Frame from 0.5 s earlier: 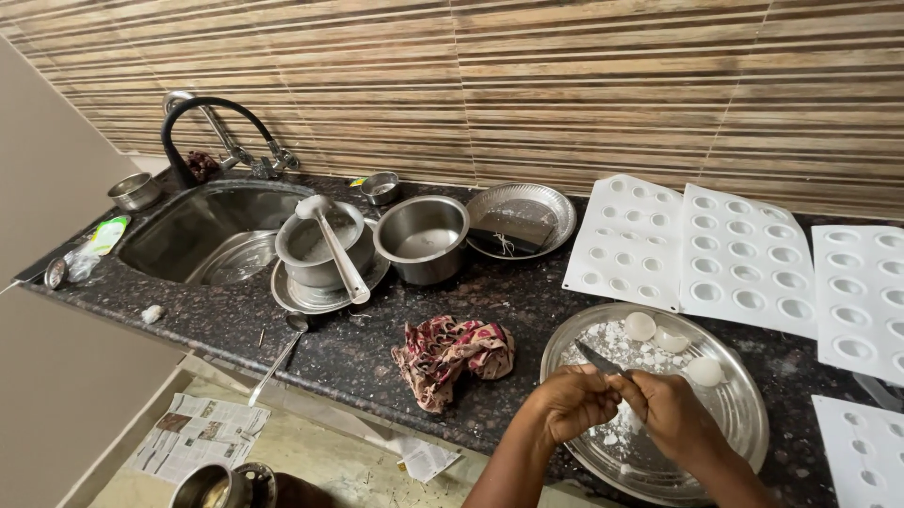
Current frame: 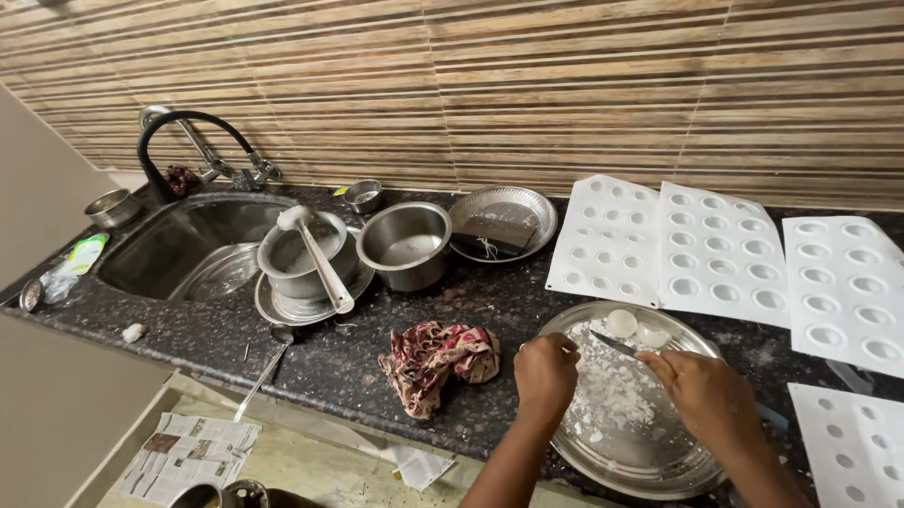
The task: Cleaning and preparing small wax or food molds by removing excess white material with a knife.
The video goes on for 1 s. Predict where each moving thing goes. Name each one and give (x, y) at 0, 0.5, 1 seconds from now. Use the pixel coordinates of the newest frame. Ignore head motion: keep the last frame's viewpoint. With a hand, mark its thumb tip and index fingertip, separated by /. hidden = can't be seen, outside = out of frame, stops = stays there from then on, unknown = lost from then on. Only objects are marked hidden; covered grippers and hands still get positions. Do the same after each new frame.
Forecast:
blue-handled knife: (664, 367) (653, 375) (643, 401)
left hand: (573, 355)/(575, 352) (559, 372)/(559, 360) (478, 402)/(485, 388)
right hand: (643, 362)/(666, 382) (651, 391)/(653, 366) (481, 432)/(468, 390)

